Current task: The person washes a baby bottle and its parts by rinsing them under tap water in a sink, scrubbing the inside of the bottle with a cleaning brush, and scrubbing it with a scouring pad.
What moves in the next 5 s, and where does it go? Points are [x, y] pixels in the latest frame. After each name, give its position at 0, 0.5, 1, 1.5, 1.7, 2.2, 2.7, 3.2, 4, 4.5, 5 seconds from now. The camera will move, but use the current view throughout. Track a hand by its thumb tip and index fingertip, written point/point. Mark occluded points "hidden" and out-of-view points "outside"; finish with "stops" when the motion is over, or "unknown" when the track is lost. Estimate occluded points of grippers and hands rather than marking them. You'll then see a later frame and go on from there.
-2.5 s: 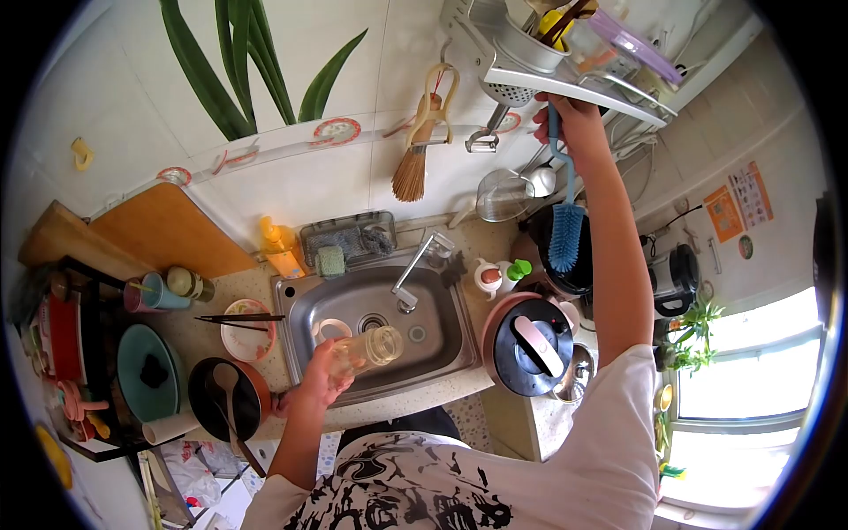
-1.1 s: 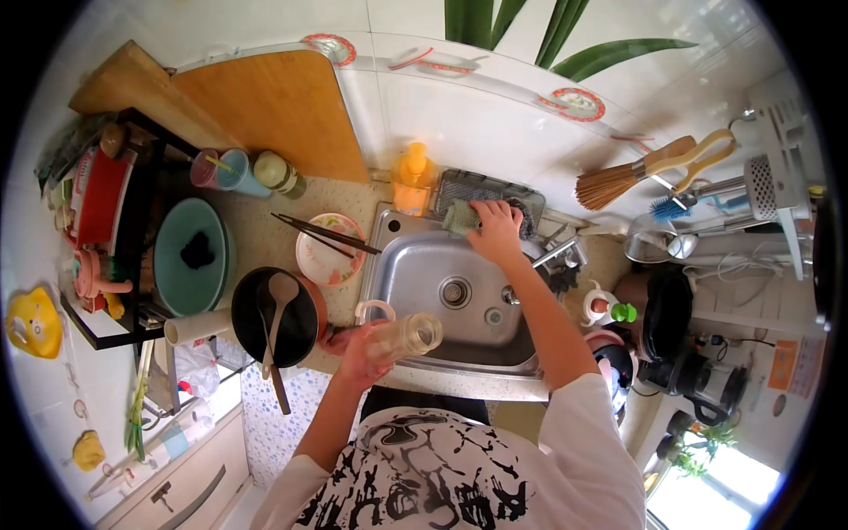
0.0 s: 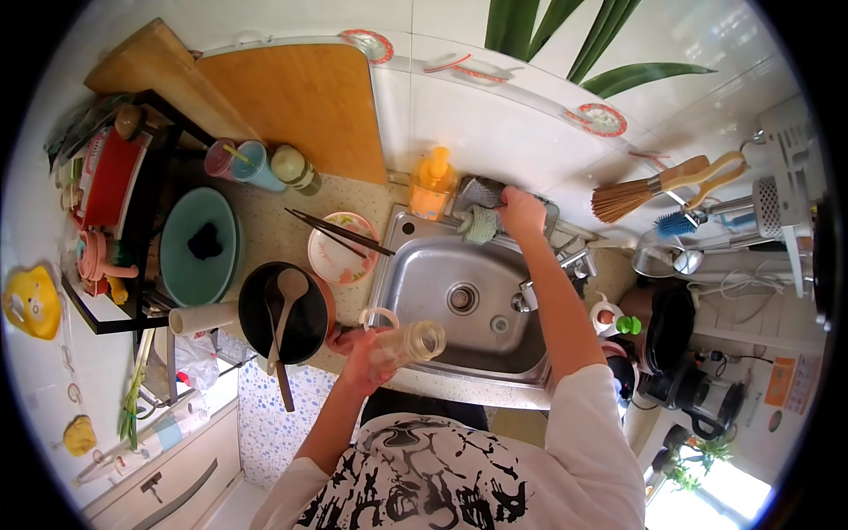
clear baby bottle: [407, 344] [405, 341] [412, 335] [433, 333] [446, 333] [443, 340] [425, 349] [423, 349] [420, 352] [424, 351] [429, 348]
pale pink bottle handle ring: [379, 322] [381, 317] [390, 313] [402, 312] [402, 304] [400, 312] [386, 323] [385, 326] [388, 330] [392, 327] [398, 324]
silver-gray scouring pad: [484, 195] [502, 198] [518, 294] [520, 332] [528, 337] [533, 330] [552, 300] [530, 294] [500, 307] [503, 317] [503, 314]
left hand: [367, 328]/[392, 331] [368, 323]/[392, 326] [376, 317]/[402, 319] [396, 317]/[417, 319] [403, 317]/[419, 316] [401, 323]/[416, 322] [385, 334]/[402, 334] [382, 334]/[398, 336] [382, 336]/[399, 336] [386, 335]/[403, 334] [392, 331]/[405, 334]
right hand: [500, 207]/[507, 200] [512, 222]/[519, 212] [522, 298]/[520, 285] [508, 336]/[533, 316] [515, 342]/[542, 320] [530, 330]/[561, 302] [549, 286]/[575, 249] [523, 293]/[528, 284] [513, 293]/[499, 294] [516, 292]/[508, 290] [524, 285]/[516, 285]

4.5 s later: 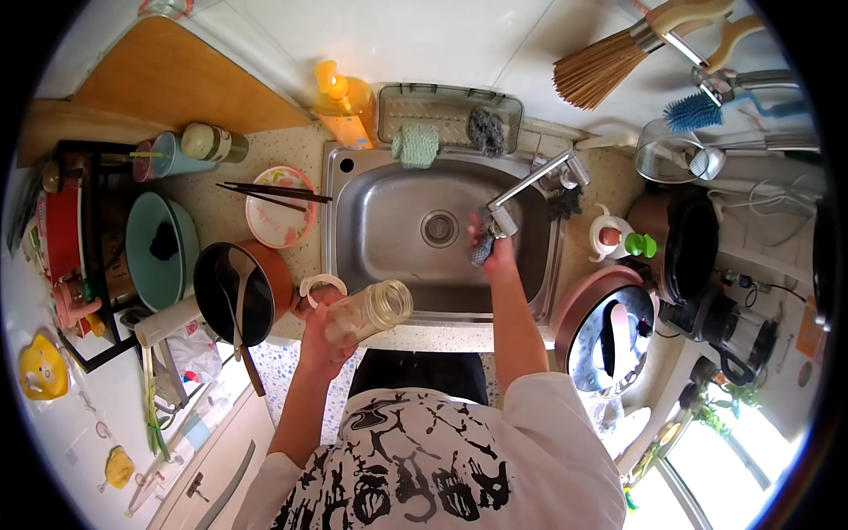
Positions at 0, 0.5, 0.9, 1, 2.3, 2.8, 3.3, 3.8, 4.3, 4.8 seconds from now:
clear baby bottle: [370, 313] [375, 308] [376, 309] [375, 309] [380, 297] [381, 299] [375, 300] [385, 299] [389, 303] [388, 291]
pale pink bottle handle ring: [326, 291] [331, 287] [331, 289] [331, 288] [331, 275] [330, 276] [323, 278] [333, 277] [335, 278] [325, 262]
silver-gray scouring pad: [482, 246] [481, 243] [492, 228] [482, 227] [511, 261] [469, 276] [456, 262] [463, 267] [464, 270] [475, 289]
left hand: [317, 303]/[344, 296] [322, 297]/[346, 295] [323, 299]/[346, 295] [322, 299]/[346, 295] [322, 286]/[350, 283] [323, 288]/[349, 285] [316, 289]/[344, 285] [327, 290]/[351, 285] [328, 293]/[355, 285] [323, 280]/[349, 271]
right hand: [494, 214]/[484, 214] [503, 204]/[493, 206] [507, 202]/[493, 203] [503, 208]/[487, 206] [518, 226]/[509, 234] [471, 241]/[467, 249] [466, 239]/[463, 242] [464, 241]/[457, 249] [457, 249]/[455, 259] [470, 289]/[469, 255]

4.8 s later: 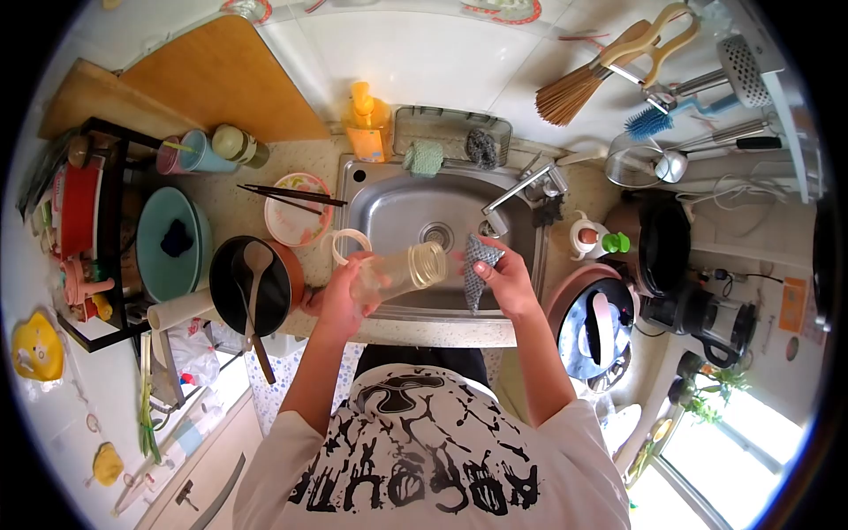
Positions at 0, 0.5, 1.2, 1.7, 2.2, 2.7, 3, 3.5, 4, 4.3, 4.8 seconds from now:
clear baby bottle: [404, 272] [423, 273] [428, 275] [422, 266] [446, 263] [444, 268] [446, 271] [447, 283] [448, 278] [447, 286] [458, 277]
pale pink bottle handle ring: [351, 246] [358, 232] [366, 233] [369, 228] [378, 215] [382, 220] [389, 225] [390, 232] [388, 217] stops
silver-gray scouring pad: [477, 268] [479, 281] [479, 276] [500, 264] [503, 275] [497, 277] [494, 282] [463, 289] [460, 282] [453, 291] [468, 284]
left hand: [349, 261]/[370, 256] [379, 257]/[387, 251] [379, 251]/[391, 250] [373, 242]/[391, 244] [392, 230]/[403, 236] [392, 233]/[404, 243] [395, 233]/[410, 246] [405, 241]/[415, 256] [427, 251]/[425, 248] [414, 238]/[424, 245] [419, 255]/[429, 235]
right hand: [473, 265]/[471, 241] [485, 289]/[477, 268] [488, 286]/[486, 273] [528, 296]/[510, 262] [504, 292]/[504, 271] [500, 297]/[502, 271] [503, 303]/[501, 284] [485, 322]/[469, 287] [466, 312]/[454, 279] [457, 331]/[465, 275] [472, 314]/[469, 268]

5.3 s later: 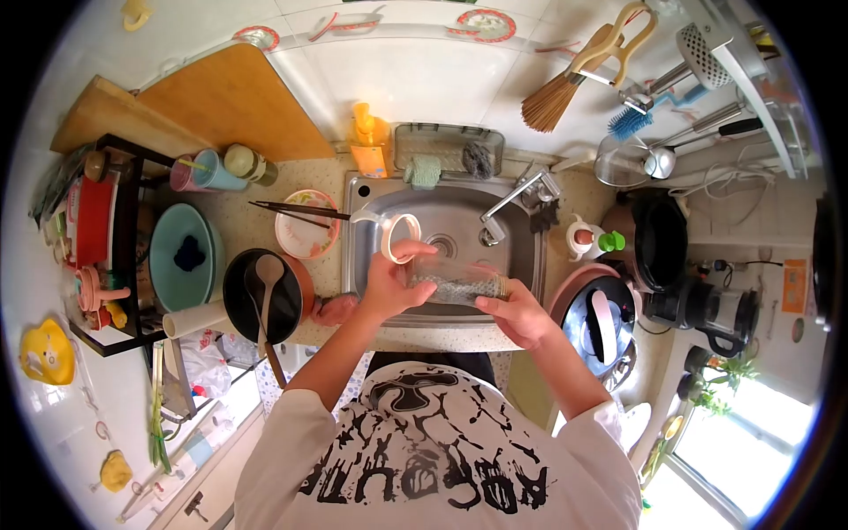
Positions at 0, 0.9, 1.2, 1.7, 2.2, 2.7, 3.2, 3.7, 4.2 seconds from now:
pale pink bottle handle ring: [400, 237] [413, 236] [403, 237] [419, 242] [418, 241] [417, 234] [403, 227] [419, 240] [408, 244]
silver-gray scouring pad: [464, 286] [454, 272] [460, 283] [448, 287] [447, 293] [442, 282] [454, 282] stops
left hand: [432, 279]/[433, 248] [414, 263]/[435, 251] [423, 281]/[431, 250] [431, 288]/[439, 261] [421, 290]/[430, 264] [413, 267]/[427, 259] [420, 276]/[425, 252] [423, 278]/[436, 255] [429, 290]/[430, 248]
right hand: [476, 307]/[465, 278] [476, 298]/[469, 281] [472, 315]/[466, 277] [485, 311]/[469, 298] [505, 310]/[492, 295] [487, 315]/[487, 281] [484, 310]/[480, 279] [489, 308]/[490, 297] [498, 308]/[491, 289]

